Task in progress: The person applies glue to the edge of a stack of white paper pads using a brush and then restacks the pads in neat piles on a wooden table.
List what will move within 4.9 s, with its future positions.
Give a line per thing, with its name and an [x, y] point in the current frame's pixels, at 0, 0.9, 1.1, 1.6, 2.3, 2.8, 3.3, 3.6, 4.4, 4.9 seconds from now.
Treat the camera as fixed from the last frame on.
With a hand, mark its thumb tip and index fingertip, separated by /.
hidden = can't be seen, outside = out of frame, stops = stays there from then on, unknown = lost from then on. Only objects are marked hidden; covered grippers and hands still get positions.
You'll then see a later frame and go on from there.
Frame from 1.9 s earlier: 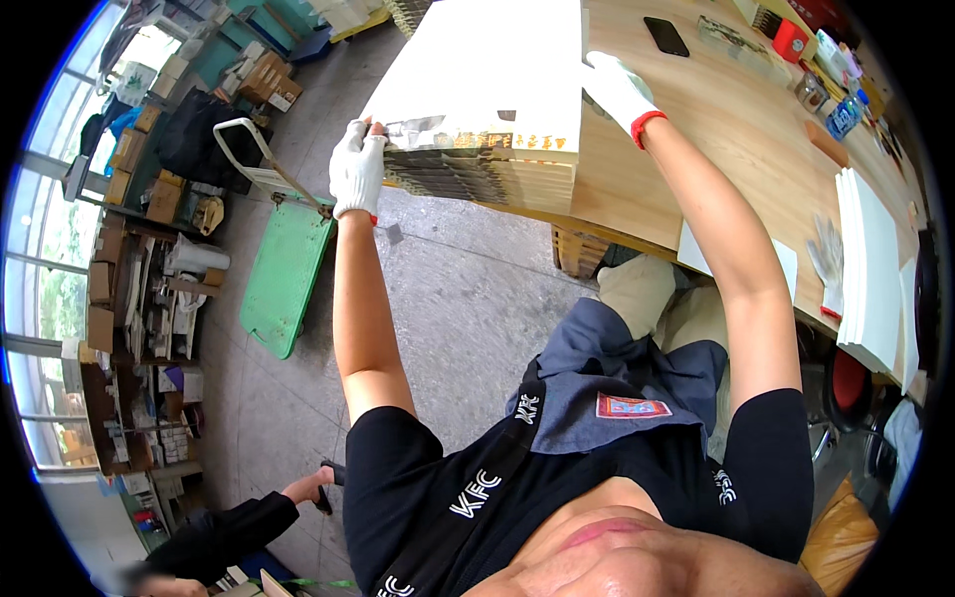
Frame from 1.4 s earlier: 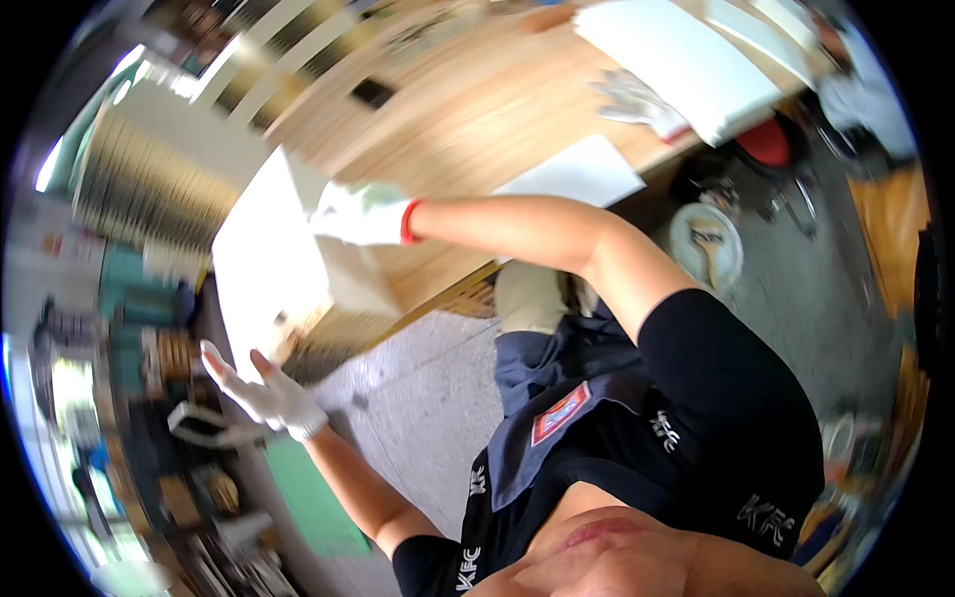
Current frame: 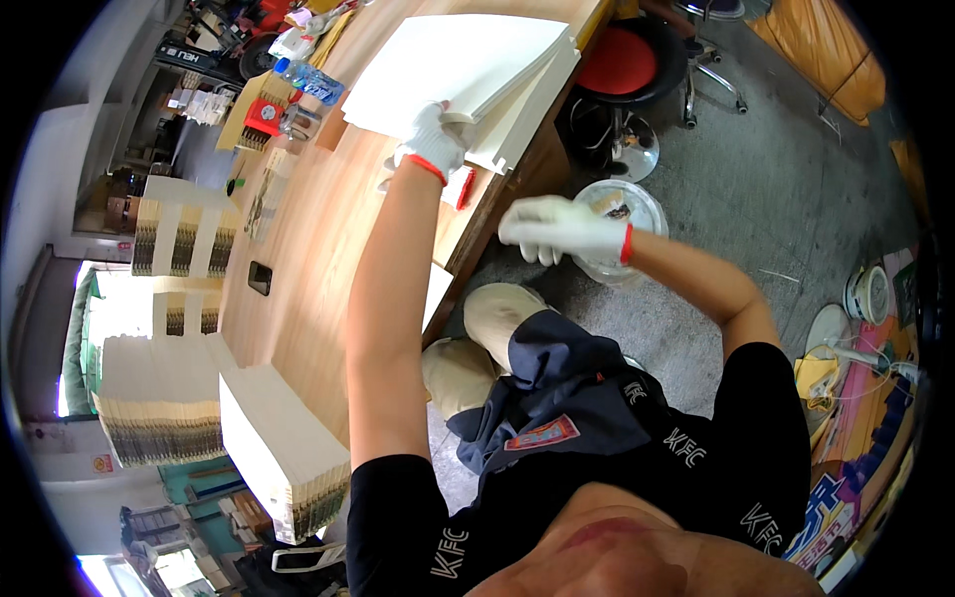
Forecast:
batch of white paper sheets with printed edge: [448, 67] [357, 285] [351, 294] stops
left hand: [435, 102]/[443, 108] [347, 351]/[341, 338] [371, 373]/[336, 368] [397, 378]/[371, 377] stops
right hand: [507, 233]/[511, 241] [399, 234]/[412, 227] [412, 234]/[410, 207] [448, 270]/[428, 226] stops

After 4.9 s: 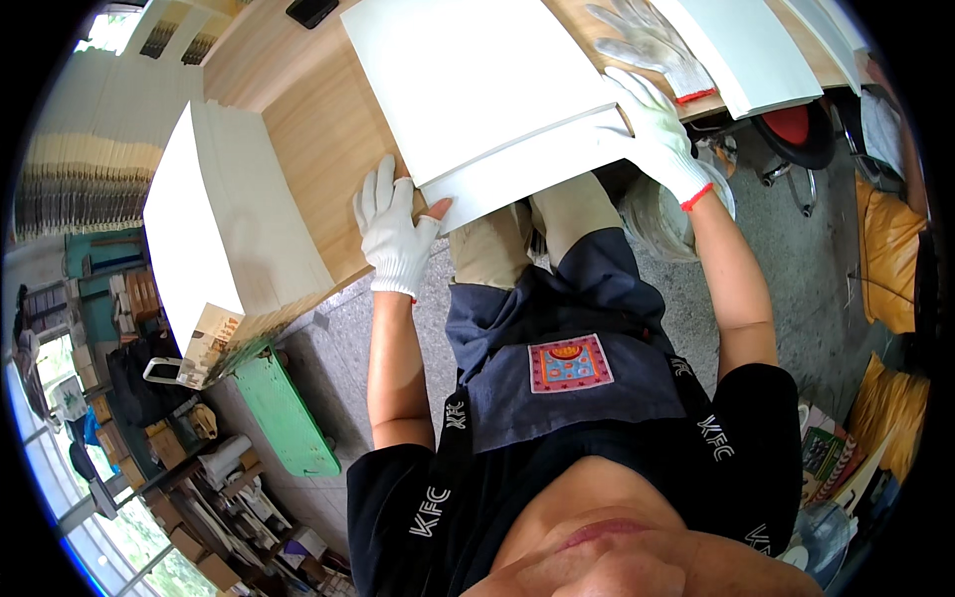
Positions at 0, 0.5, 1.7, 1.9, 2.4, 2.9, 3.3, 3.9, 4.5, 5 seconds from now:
batch of white paper sheets with printed edge: [473, 78] [473, 71] [470, 70] [474, 46] [465, 42] [518, 56] [492, 50] [468, 50] [459, 34] [453, 33]
spare work glove with red cuff: [651, 42] [651, 42] [651, 42] [651, 42] [595, 53] [397, 198] [512, 134] [565, 114] [631, 39] [631, 39]
left hand: [446, 204]/[407, 183] [488, 202]/[466, 150] [451, 148]/[456, 96] [448, 138]/[508, 111] [443, 121]/[512, 109] [544, 97]/[511, 79] [510, 111]/[510, 85] [437, 121]/[514, 105] [439, 117]/[521, 100] [488, 118]/[513, 80]
right hand: [596, 131]/[609, 78] [596, 121]/[610, 73] [539, 101]/[556, 87] [537, 96]/[544, 75] [623, 63]/[617, 48] [420, 195]/[419, 180] [544, 132]/[541, 122] [585, 125]/[575, 106] [599, 80]/[577, 51] [577, 110]/[551, 82]

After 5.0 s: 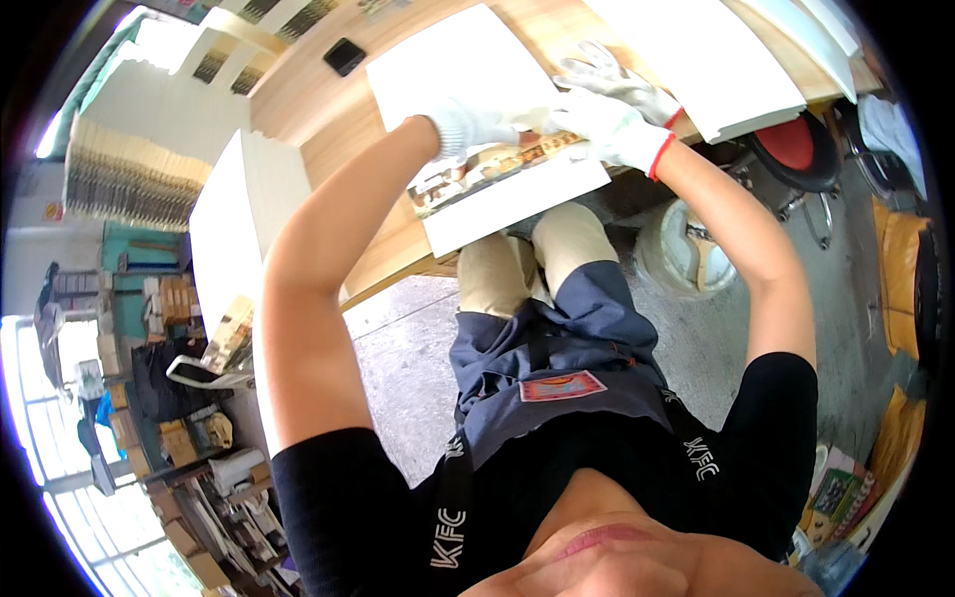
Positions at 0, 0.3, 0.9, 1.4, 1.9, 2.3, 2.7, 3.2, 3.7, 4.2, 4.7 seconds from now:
batch of white paper sheets with printed edge: [463, 82] [469, 96] [468, 93] [453, 103] [237, 231] [236, 242] [235, 242] [223, 233] stops
batch of white paper sheets with printed edge: [701, 57] [701, 57] [701, 57] [701, 57] [701, 57] [701, 57] [701, 57] [701, 57] [727, 47] [717, 24] [488, 102]
left hand: [492, 158]/[518, 125] [517, 226]/[527, 182] [439, 158]/[447, 156] [404, 172]/[410, 164] [199, 347]/[199, 329] [217, 325]/[221, 321] [216, 335]/[220, 326] [393, 191]/[376, 142] [682, 75]/[682, 78] [654, 21]/[662, 29] [384, 151]/[400, 140]
right hand: [574, 151]/[550, 125] [592, 142]/[564, 124] [582, 95]/[560, 79] [528, 58]/[517, 64] [317, 112]/[290, 106] [264, 183]/[290, 162] [257, 194]/[283, 172] [416, 254]/[441, 249] [591, 246]/[597, 254] [694, 151]/[681, 161] [572, 83]/[567, 83]

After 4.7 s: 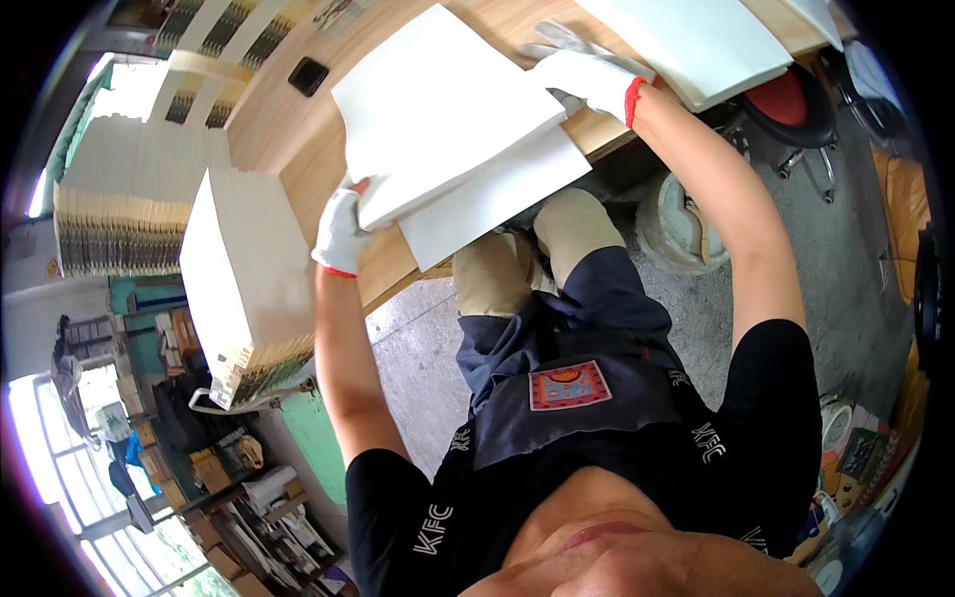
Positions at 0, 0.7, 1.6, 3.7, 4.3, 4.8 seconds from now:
batch of white paper sheets with printed edge: [445, 112] [438, 131] [438, 131] [438, 126] [431, 135] [431, 119]
left hand: [353, 180]/[369, 164] [434, 248]/[398, 227] [438, 249]/[400, 223] [451, 245]/[412, 210] [457, 236]/[451, 203] [427, 192]/[418, 190]
right hand: [531, 74]/[526, 74] [558, 159]/[563, 105] [562, 160]/[564, 97] [562, 149]/[563, 95] [527, 140]/[517, 117] [522, 127]/[518, 108]

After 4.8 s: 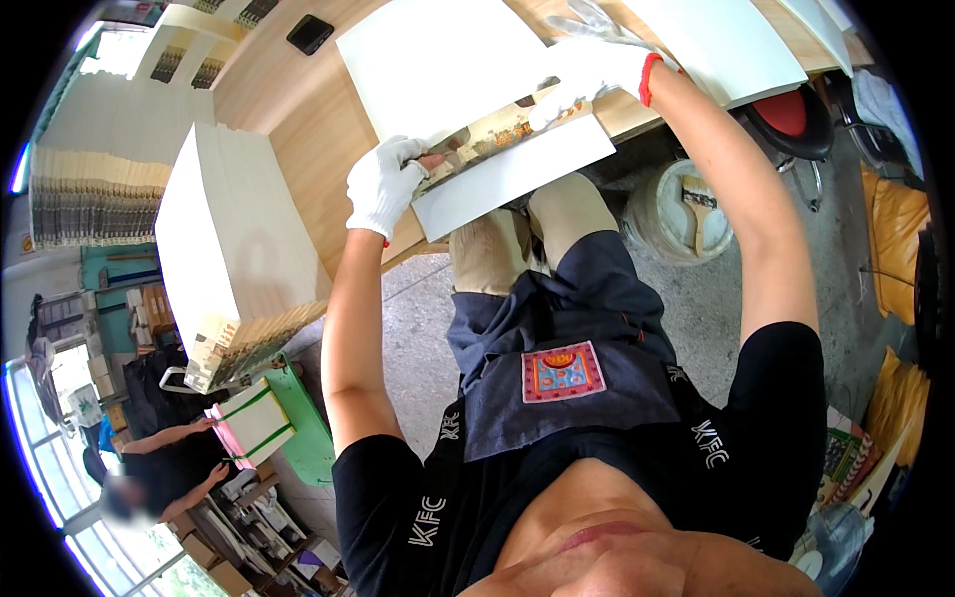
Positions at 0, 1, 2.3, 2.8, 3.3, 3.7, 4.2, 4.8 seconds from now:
batch of white paper sheets with printed edge: [451, 82] [446, 66] [504, 77] [467, 122] [458, 73] [445, 62] [453, 71] [440, 65]
spare work glove with red cuff: [597, 24] [603, 17] [387, 202] [548, 117] [424, 184] [566, 106] [622, 39] [622, 39]
left hand: [437, 158]/[425, 156] [430, 155]/[514, 124] [533, 109]/[521, 91] [512, 109]/[510, 99] [430, 124]/[485, 105] [441, 132]/[486, 118] [419, 193]/[429, 181] [376, 152]/[393, 140]
right hand: [543, 103]/[538, 84] [562, 63]/[548, 41] [424, 196]/[414, 189] [590, 114]/[566, 97] [460, 183]/[450, 178] [603, 99]/[587, 80] [578, 115]/[549, 88] [530, 33]/[528, 31]

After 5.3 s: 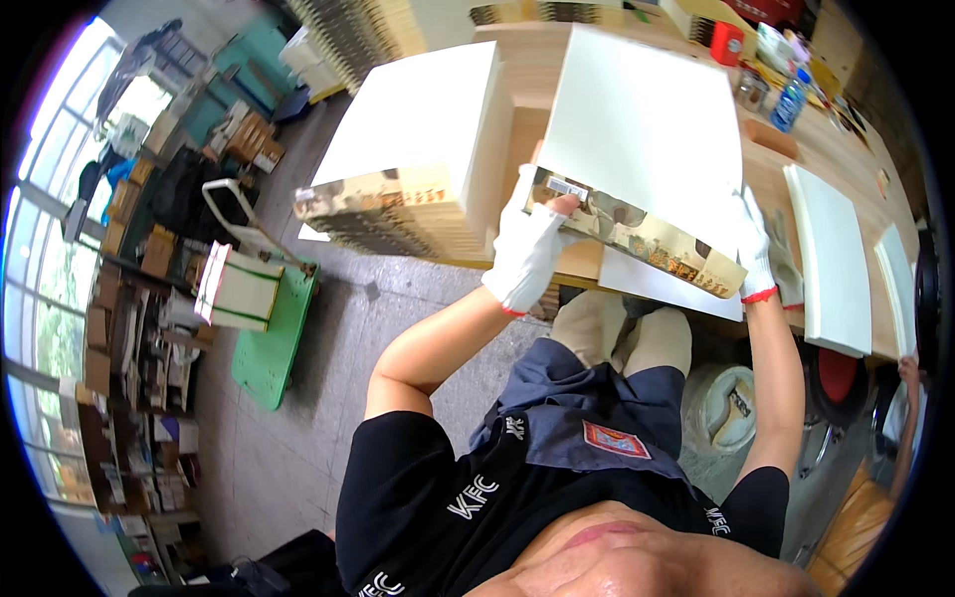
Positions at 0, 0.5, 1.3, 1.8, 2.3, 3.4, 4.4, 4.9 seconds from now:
batch of white paper sheets with printed edge: [645, 146] [408, 123] [413, 109] stops
batch of white paper sheets with printed edge: [833, 254] [833, 254] [833, 254] [833, 254] [836, 268] [687, 194] [677, 206] [677, 206]
left hand: [571, 202]/[547, 156] [310, 182]/[314, 184] [334, 177]/[298, 149] [805, 277]/[796, 281] [808, 273]/[801, 289] [603, 171]/[607, 160] [597, 274]/[587, 237] [600, 275]/[590, 234]
right hand: [732, 192]/[718, 176] [471, 106]/[495, 118] [512, 150]/[534, 159] [687, 317]/[684, 334] [719, 334]/[708, 340] [751, 231]/[754, 225] [716, 297]/[745, 265] [715, 299]/[746, 267]

